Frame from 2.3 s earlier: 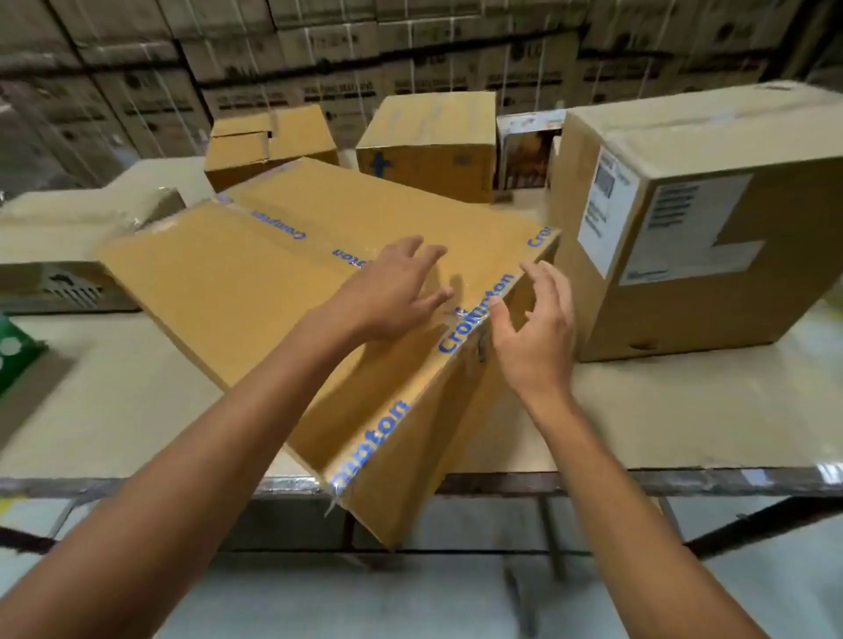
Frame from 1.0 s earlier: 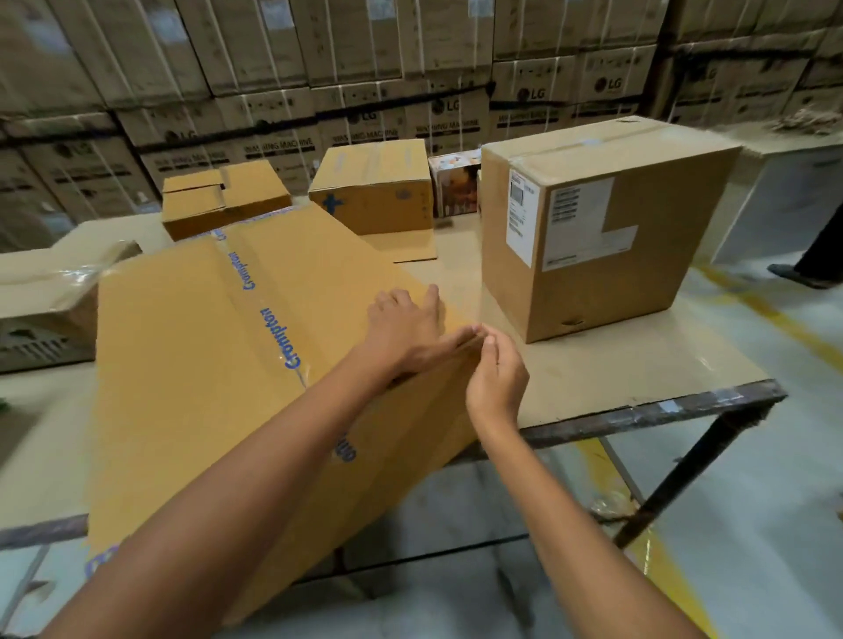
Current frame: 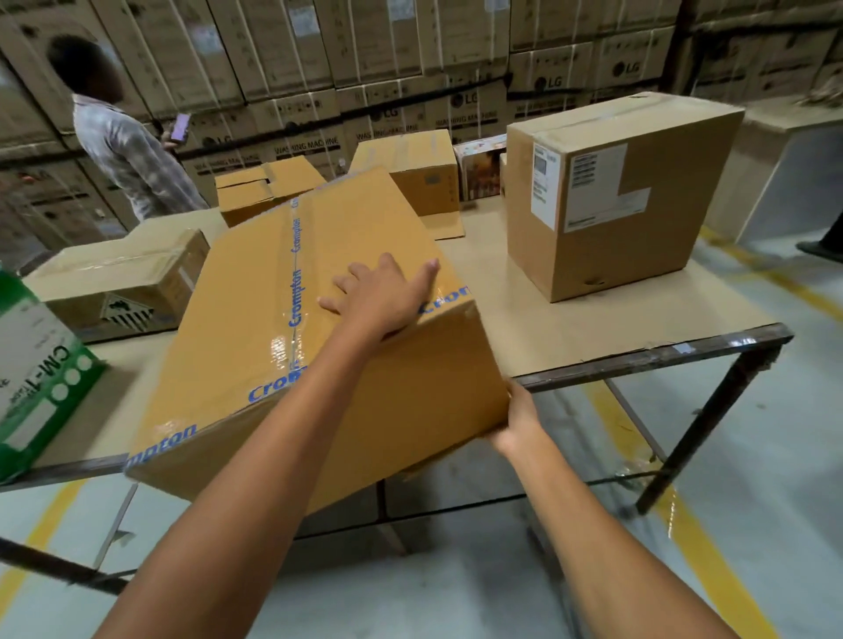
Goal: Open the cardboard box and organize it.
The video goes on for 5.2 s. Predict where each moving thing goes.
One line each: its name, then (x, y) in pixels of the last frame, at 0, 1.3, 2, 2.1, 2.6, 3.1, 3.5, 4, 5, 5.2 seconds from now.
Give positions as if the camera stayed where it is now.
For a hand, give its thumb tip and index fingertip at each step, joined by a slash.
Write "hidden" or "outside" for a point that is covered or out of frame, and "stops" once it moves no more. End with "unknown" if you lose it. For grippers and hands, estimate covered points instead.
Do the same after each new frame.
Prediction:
large brown cardboard box with Crompton tape: (323, 343) (372, 287) (352, 321) (354, 329) (350, 334) (377, 324) (376, 325) (370, 338) (362, 349) (352, 339)
left hand: (433, 259)/(389, 270) (273, 220)/(290, 228) (262, 415)/(276, 435) (249, 399)/(274, 415) (328, 348)/(326, 332) (359, 279)/(352, 283) (206, 230)/(215, 236) (117, 344)/(68, 328) (242, 277)/(202, 254) (233, 257)/(213, 231)
right hand: (495, 374)/(478, 380) (443, 154)/(459, 149) (278, 349)/(317, 304) (276, 377)/(311, 330) (344, 337)/(337, 322) (363, 280)/(346, 282) (318, 321)/(323, 299) (317, 323)/(327, 307) (332, 240)/(323, 208) (339, 216)/(334, 213)

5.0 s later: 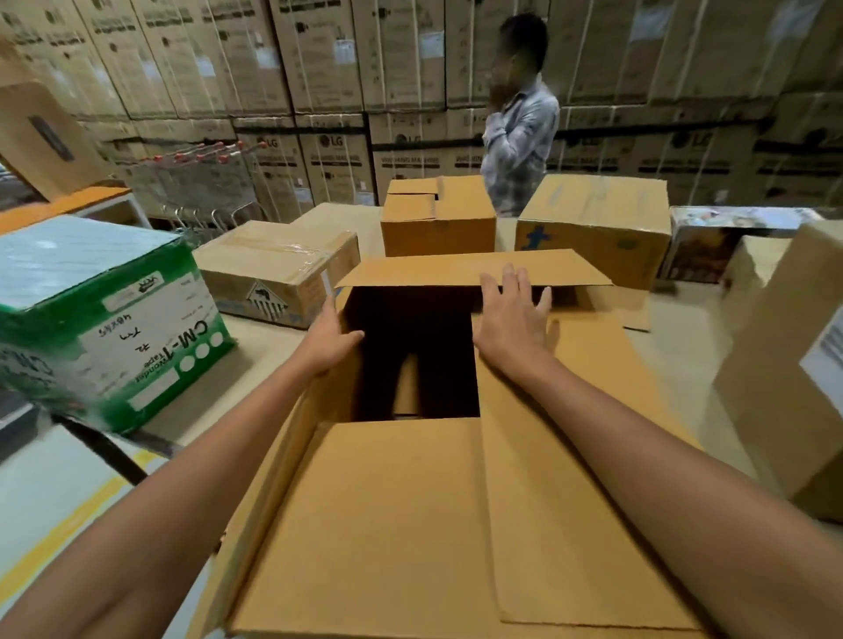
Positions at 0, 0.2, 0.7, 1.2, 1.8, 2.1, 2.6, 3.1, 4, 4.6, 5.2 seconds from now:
large brown cardboard box with Crompton tape: (468, 461) (458, 436) (458, 349) (464, 370) (461, 438) (474, 445) (476, 472) (453, 467) (440, 453) (458, 453) (491, 482)
left hand: (365, 330)/(337, 290) (367, 298)/(358, 263) (387, 200)/(371, 200) (417, 239)/(400, 255) (386, 303)/(373, 267) (361, 374)/(340, 321) (285, 461)/(299, 404) (396, 438)/(397, 446) (807, 476)/(760, 419) (772, 483)/(720, 420) (637, 333)/(610, 354)
right hand: (480, 322)/(484, 278) (500, 290)/(495, 283) (506, 217)/(513, 162) (497, 258)/(514, 255) (496, 295)/(515, 279) (491, 344)/(506, 320) (476, 426)/(489, 387) (482, 463)/(522, 437) outside (758, 587)/(737, 573) (748, 458)/(719, 429)

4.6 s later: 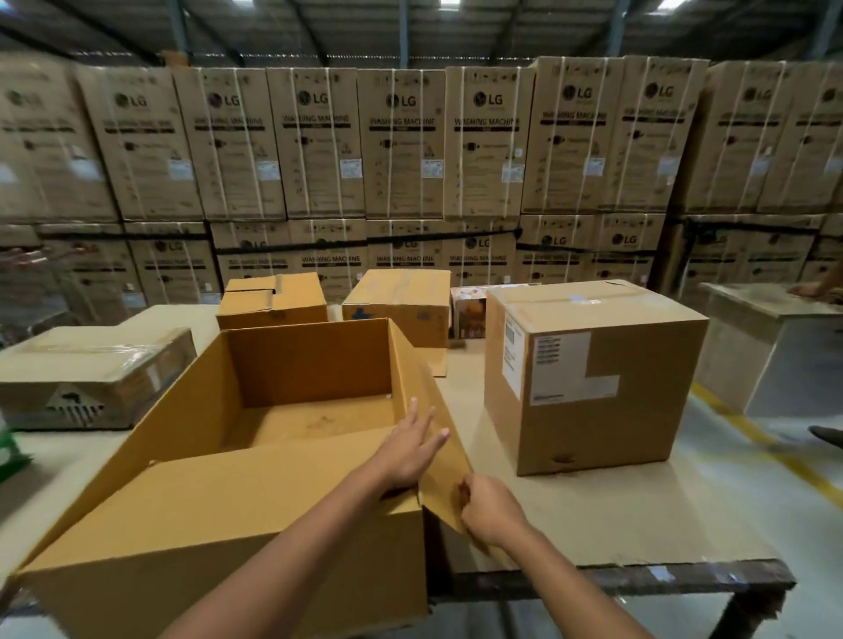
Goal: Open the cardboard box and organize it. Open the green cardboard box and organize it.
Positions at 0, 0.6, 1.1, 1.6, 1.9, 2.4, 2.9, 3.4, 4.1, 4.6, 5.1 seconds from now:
large brown cardboard box with Crompton tape: (257, 474) (277, 483) (268, 480) (287, 489) (285, 493) (293, 482) (292, 494) (278, 524) (276, 471) outside outside
left hand: (450, 431)/(434, 406) (369, 357)/(363, 376) (350, 325)/(341, 345) (320, 417)/(328, 432) (326, 408)/(324, 409) (344, 366)/(282, 421) (356, 579)/(328, 578) (278, 591)/(221, 528) (199, 538)/(189, 494) outside outside
right hand: (465, 504)/(458, 503) (429, 416)/(420, 406) (385, 395)/(366, 419) (369, 455)/(361, 481) (394, 457)/(377, 493) (391, 447)/(377, 490) (397, 534)/(367, 538) (377, 574)/(361, 532) (304, 530)/(307, 497) outside outside

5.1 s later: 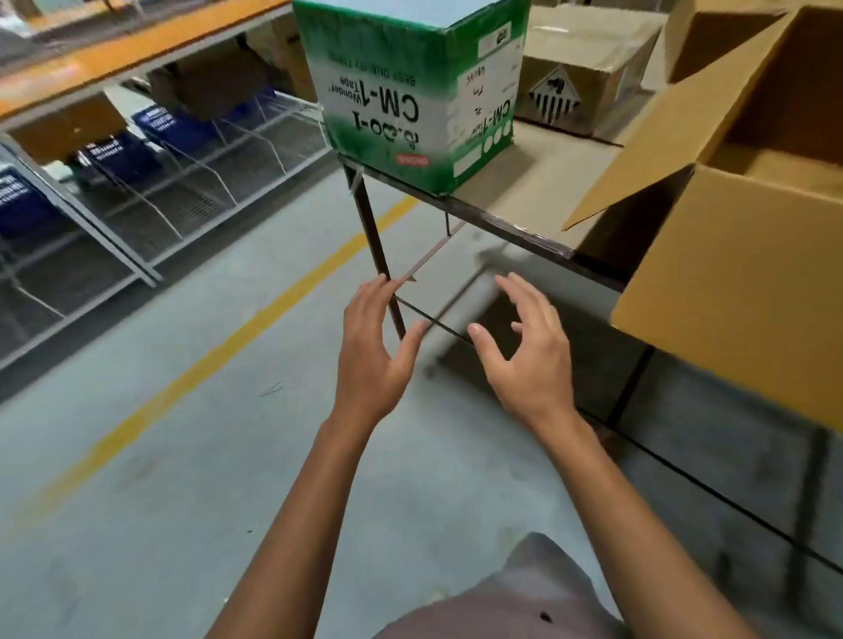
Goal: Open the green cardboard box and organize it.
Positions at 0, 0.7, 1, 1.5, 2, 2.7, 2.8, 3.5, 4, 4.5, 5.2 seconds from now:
green and white CM-1 tape box: (415, 86) (415, 86) (415, 86) (398, 75) (409, 92) (408, 104) (402, 102) (345, 95) (338, 49) (423, 96) (387, 52)
left hand: (420, 321)/(399, 278) (394, 138)/(377, 110) (401, 68)/(388, 32) outside outside/(453, 8) (482, 25)/(454, 33) (467, 14)/(442, 33) outside outside (352, 15)/(366, 59) (326, 86)/(340, 85)
right hand: (475, 322)/(496, 276) (445, 139)/(460, 113) (447, 73)/(463, 50) (466, 14)/(467, 16) (507, 57)/(524, 48) (511, 160)/(503, 153) (504, 147)/(487, 156) (442, 108)/(429, 126) (427, 13)/(436, 38) (491, 15)/(502, 18) outside

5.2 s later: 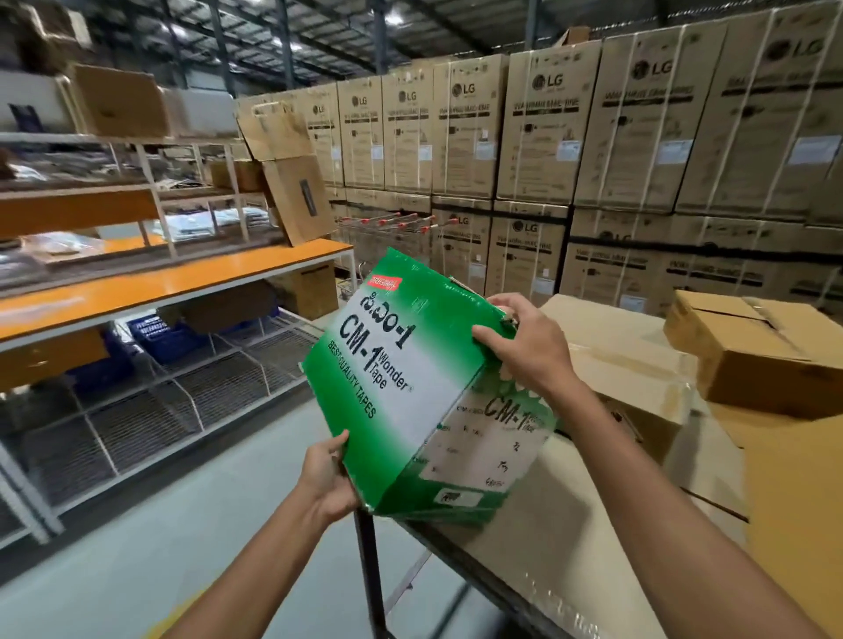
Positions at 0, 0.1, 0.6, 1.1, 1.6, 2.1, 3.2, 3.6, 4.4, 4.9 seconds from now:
green and white CM-1 tape box: (428, 389) (421, 393) (415, 417) (407, 411) (392, 399) (402, 397) (418, 417) (417, 411) (451, 390) (431, 408)
left hand: (351, 441)/(370, 440) (358, 468)/(371, 466) (323, 356)/(300, 345) (396, 351)/(391, 350) (489, 301)/(517, 322) (586, 385)/(559, 371) (415, 341)/(413, 312) (417, 339)/(419, 317) (426, 287)/(416, 281) (446, 330)/(440, 308)
right hand: (474, 325)/(485, 303) (455, 343)/(463, 313) (487, 422)/(484, 402) (462, 371)/(491, 356) (530, 339)/(514, 352) (650, 386)/(641, 390) (518, 374)/(530, 341) (537, 357)/(531, 339) (537, 314)/(534, 320) (522, 335)/(538, 326)

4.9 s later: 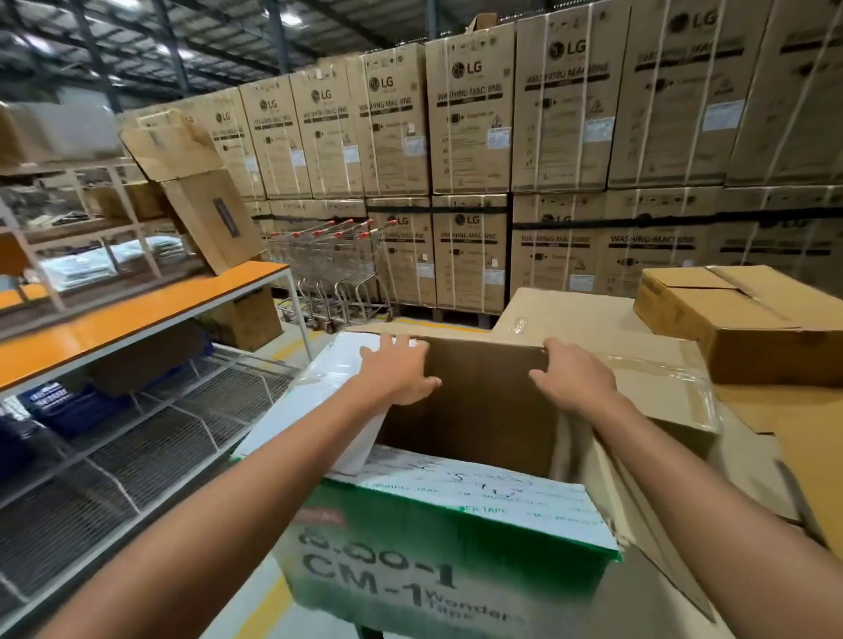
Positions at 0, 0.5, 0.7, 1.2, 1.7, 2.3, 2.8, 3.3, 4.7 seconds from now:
green and white CM-1 tape box: (435, 487) (430, 509) (426, 513) (428, 507) (424, 522) (407, 551) (397, 563) (413, 538) (515, 577)
left hand: (437, 380)/(421, 349) (361, 373)/(383, 349) (316, 332)/(318, 304) (312, 401)/(298, 388) (315, 397)/(313, 375) (234, 385)/(261, 396) (244, 430)/(262, 412) (282, 518)/(298, 447) (360, 550)/(325, 456)
right hand: (532, 369)/(545, 352) (582, 441)/(572, 414) (584, 443)/(581, 410) (560, 440)/(561, 415) (473, 478)/(512, 506) (520, 338)/(529, 372) (540, 422)/(532, 500) (457, 581)/(471, 544) (600, 636)/(650, 544)

